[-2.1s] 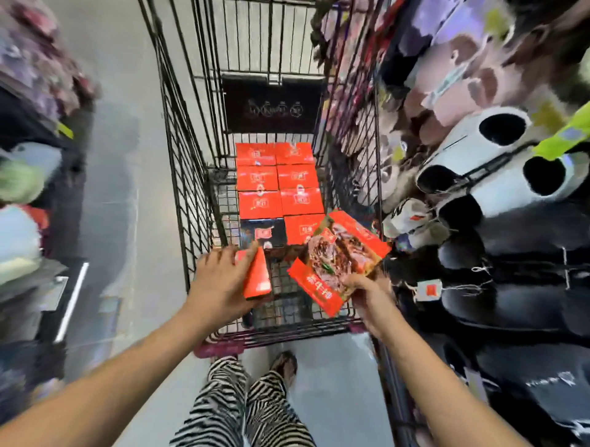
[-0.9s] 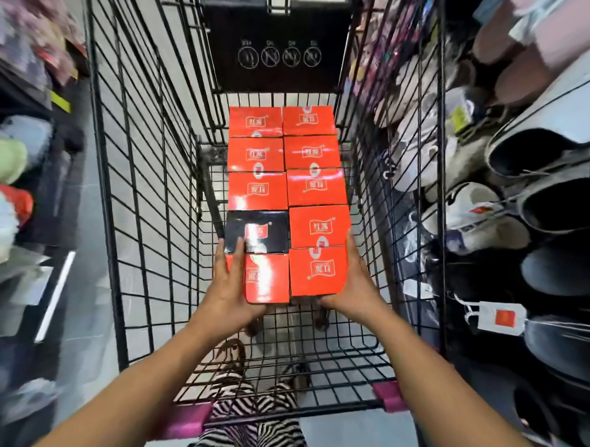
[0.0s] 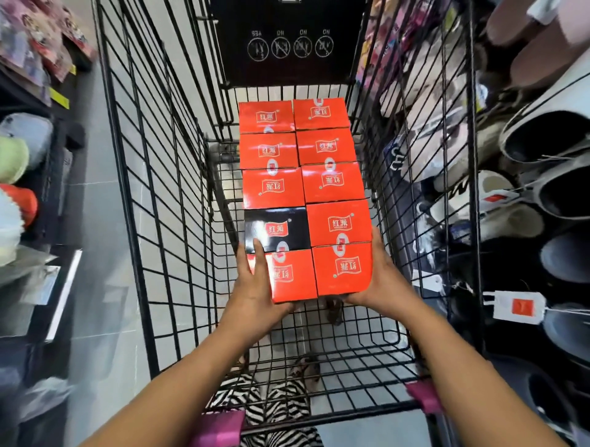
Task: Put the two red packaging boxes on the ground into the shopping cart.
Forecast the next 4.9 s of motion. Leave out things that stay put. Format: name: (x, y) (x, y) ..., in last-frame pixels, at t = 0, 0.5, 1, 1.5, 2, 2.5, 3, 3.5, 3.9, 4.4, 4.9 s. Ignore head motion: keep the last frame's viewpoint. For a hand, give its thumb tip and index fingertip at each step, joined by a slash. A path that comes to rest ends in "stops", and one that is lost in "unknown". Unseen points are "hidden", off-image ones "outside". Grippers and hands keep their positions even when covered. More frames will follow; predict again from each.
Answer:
red packaging box: (287, 277) (273, 278) stops
left hand: (304, 301)/(254, 234) (436, 325)/(416, 245) outside outside outside outside outside outside outside outside outside
right hand: (332, 299)/(364, 221) (415, 340)/(468, 278) outside outside outside outside outside outside outside outside outside

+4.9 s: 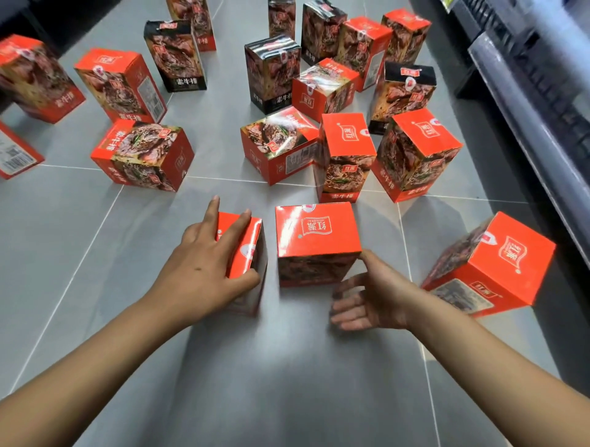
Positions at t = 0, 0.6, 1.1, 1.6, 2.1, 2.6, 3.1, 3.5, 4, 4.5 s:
red packaging box: (238, 260) (236, 251) (203, 267) hidden hidden hidden hidden hidden hidden hidden
left hand: (259, 270)/(250, 205) (268, 255)/(248, 192) (224, 260)/(198, 212) unknown
right hand: (341, 257)/(333, 292) (316, 270)/(330, 212) (303, 264)/(351, 229) unknown

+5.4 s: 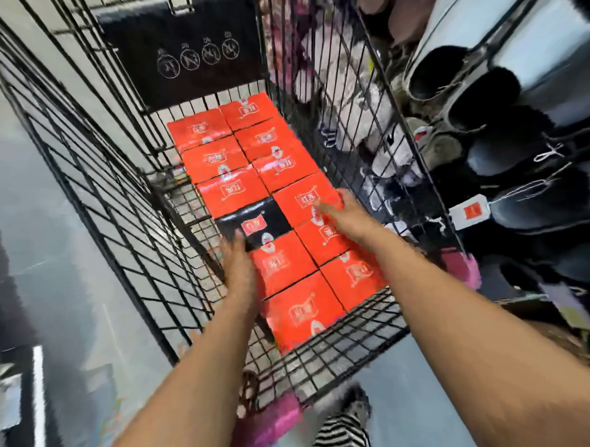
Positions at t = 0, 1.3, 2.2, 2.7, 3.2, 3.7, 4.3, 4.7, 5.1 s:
left hand: (236, 227)/(233, 235) outside outside outside outside outside unknown
right hand: (309, 202)/(324, 196) outside outside outside outside outside unknown

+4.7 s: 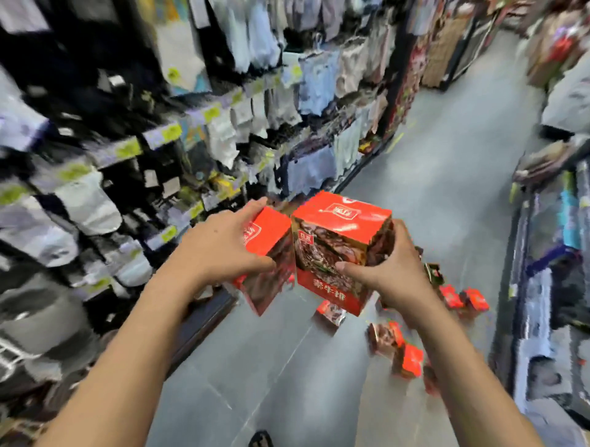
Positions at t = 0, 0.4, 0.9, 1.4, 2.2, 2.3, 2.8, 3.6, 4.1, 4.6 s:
red packaging box: (263, 256) (72, 330) outside outside hidden hidden hidden hidden hidden hidden
red packaging box: (341, 250) (169, 258) outside outside hidden hidden hidden hidden hidden hidden
left hand: (274, 264)/(271, 195) (89, 328)/(50, 256) outside unknown
right hand: (332, 269)/(365, 227) (159, 283)/(175, 222) outside outside unknown

